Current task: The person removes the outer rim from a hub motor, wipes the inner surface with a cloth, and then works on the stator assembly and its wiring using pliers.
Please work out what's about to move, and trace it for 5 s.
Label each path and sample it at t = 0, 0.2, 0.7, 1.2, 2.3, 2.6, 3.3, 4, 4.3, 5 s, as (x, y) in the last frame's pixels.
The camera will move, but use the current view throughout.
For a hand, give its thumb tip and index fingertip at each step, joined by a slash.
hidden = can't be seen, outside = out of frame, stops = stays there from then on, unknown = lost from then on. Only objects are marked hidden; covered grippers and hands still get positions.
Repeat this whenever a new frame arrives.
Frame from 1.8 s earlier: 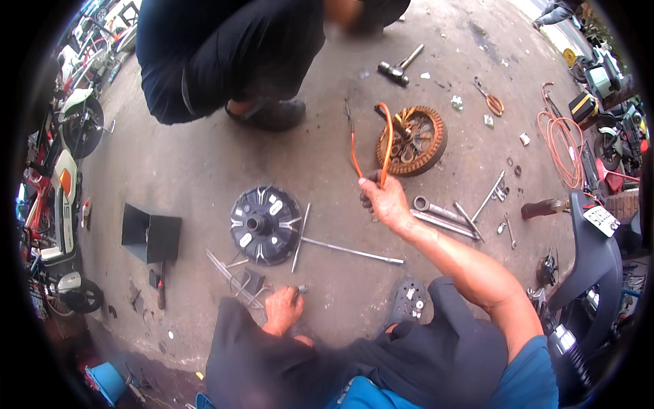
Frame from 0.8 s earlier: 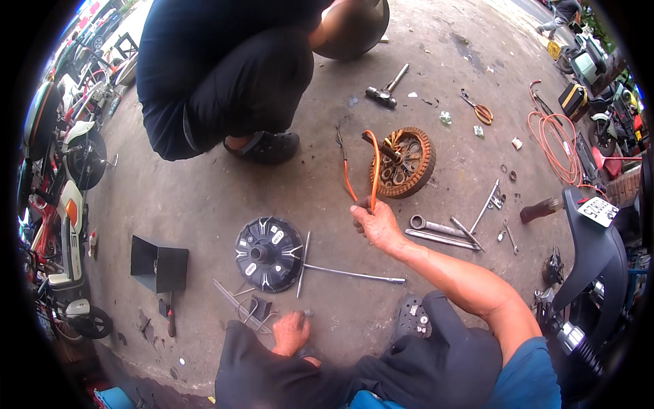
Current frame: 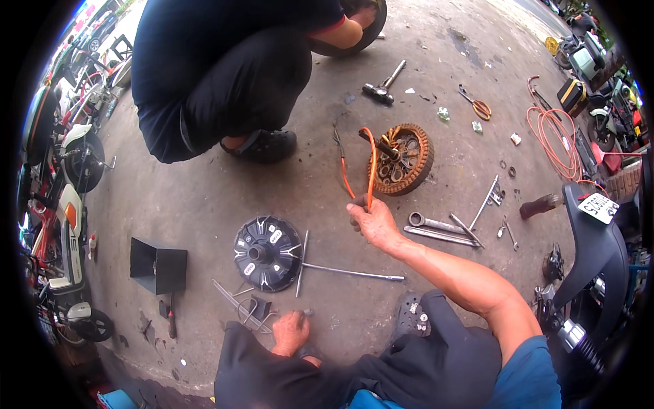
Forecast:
left hand: (308, 320)/(303, 316) (308, 320)/(303, 316) (308, 321)/(303, 316) (307, 320)/(302, 316) (307, 319)/(303, 315) (300, 299)/(297, 291) (333, 180)/(329, 158) (356, 174)/(346, 158) (358, 171)/(346, 158) (361, 179)/(348, 160)
right hand: (349, 208)/(353, 209) (349, 208)/(353, 209) (349, 208)/(353, 208) (350, 208)/(354, 208) (366, 193)/(366, 198) (385, 193)/(383, 194) (356, 252)/(354, 244) (371, 246)/(366, 238) (376, 243)/(375, 239) (374, 247)/(372, 245)

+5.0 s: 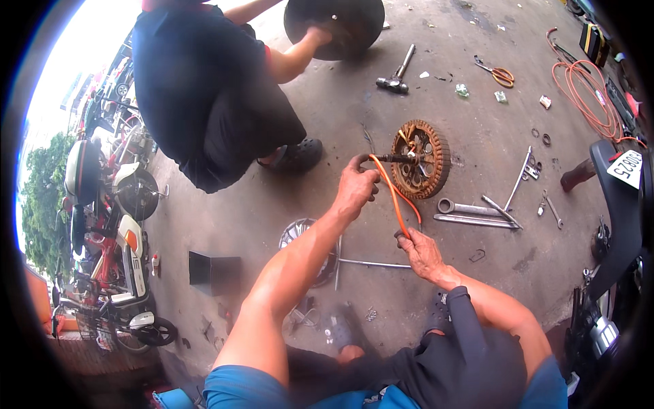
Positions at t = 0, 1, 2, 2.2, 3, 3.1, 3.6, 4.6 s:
left hand: (378, 175)/(367, 159) (376, 176)/(369, 160) (373, 185)/(373, 164) (377, 184)/(372, 165) (330, 239)/(336, 226) (312, 255)/(317, 246) (313, 246)/(320, 238) (318, 234)/(323, 230)
right hand: (401, 239)/(401, 237) (401, 241)/(401, 236) (392, 202)/(391, 206) (402, 196)/(393, 205) (411, 200)/(413, 200) (413, 201)/(413, 200) (405, 202)/(406, 198) (405, 204)/(406, 199)

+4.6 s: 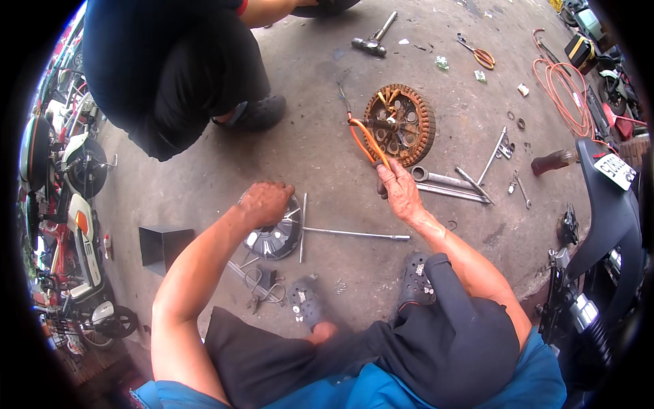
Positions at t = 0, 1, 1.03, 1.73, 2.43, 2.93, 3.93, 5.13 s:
long T-handle socket wrench: (348, 233) (348, 233) (348, 233) (348, 233) (348, 233) (348, 233) (359, 242) (218, 312)
left hand: (280, 200)/(285, 195) (345, 162)/(337, 132) (348, 161)/(339, 131) (354, 166)/(346, 134) (296, 208)/(302, 201) (272, 221)/(278, 204) (353, 242)/(352, 234) (322, 282)/(318, 271)
right hand: (381, 168)/(379, 164) (383, 174)/(379, 170) (383, 176)/(379, 172) (384, 185)/(379, 182) (385, 184)/(384, 180) (390, 183)/(390, 181) (417, 156)/(415, 161) (396, 207)/(399, 207)

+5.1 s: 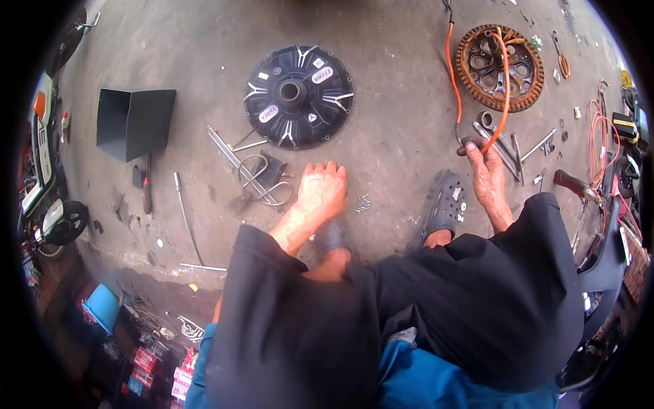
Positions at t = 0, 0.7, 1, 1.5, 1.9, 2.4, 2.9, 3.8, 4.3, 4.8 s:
rusty hub motor stator with orange cable: (499, 69) (500, 68) (496, 68) (508, 68) (530, 74) (516, 67) stops
left hand: (339, 191)/(337, 176) (295, 166)/(283, 152) (316, 140)/(303, 123) (485, 96)/(462, 105) (450, 101)/(426, 103) (455, 109)/(441, 115) (454, 115)/(442, 120) stops
right hand: (469, 144)/(464, 144) (466, 146)/(460, 141) (442, 158)/(445, 148) (407, 163)/(406, 141) (422, 190)/(426, 173) (431, 186)/(431, 176) (428, 187)/(429, 179) (436, 187)/(434, 178) (429, 185)/(427, 179) (427, 184)/(426, 180)

